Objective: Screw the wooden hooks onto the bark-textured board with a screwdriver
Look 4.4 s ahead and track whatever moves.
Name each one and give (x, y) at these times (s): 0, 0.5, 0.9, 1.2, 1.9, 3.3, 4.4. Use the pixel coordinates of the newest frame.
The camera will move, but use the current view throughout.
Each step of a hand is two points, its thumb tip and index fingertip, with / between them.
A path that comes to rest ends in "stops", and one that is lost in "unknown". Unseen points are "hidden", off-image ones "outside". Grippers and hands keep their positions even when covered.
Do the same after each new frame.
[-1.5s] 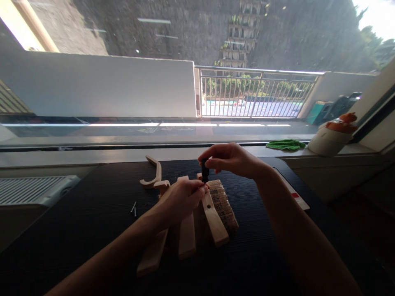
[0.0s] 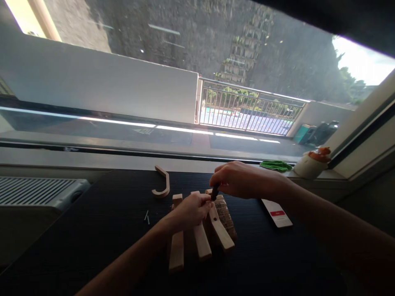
left hand: (215, 202)/(216, 212) (215, 200)/(216, 195) (217, 198)/(218, 197) (216, 197)/(217, 198) stops
right hand: (221, 189)/(213, 192) (218, 188)/(216, 193) (219, 188)/(219, 191) (219, 188)/(214, 189) (218, 187)/(222, 187) (220, 187)/(220, 191) (219, 187)/(221, 192)

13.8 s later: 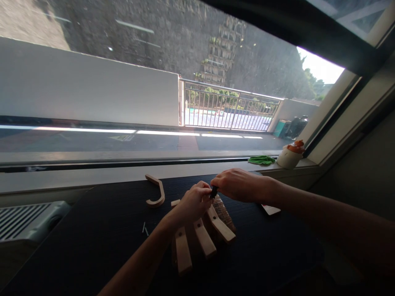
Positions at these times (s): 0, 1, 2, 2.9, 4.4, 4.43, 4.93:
right hand: (221, 189)/(222, 192) (219, 192)/(218, 192) (218, 192)/(216, 192) (215, 193)/(218, 192) (220, 194)/(214, 195) stops

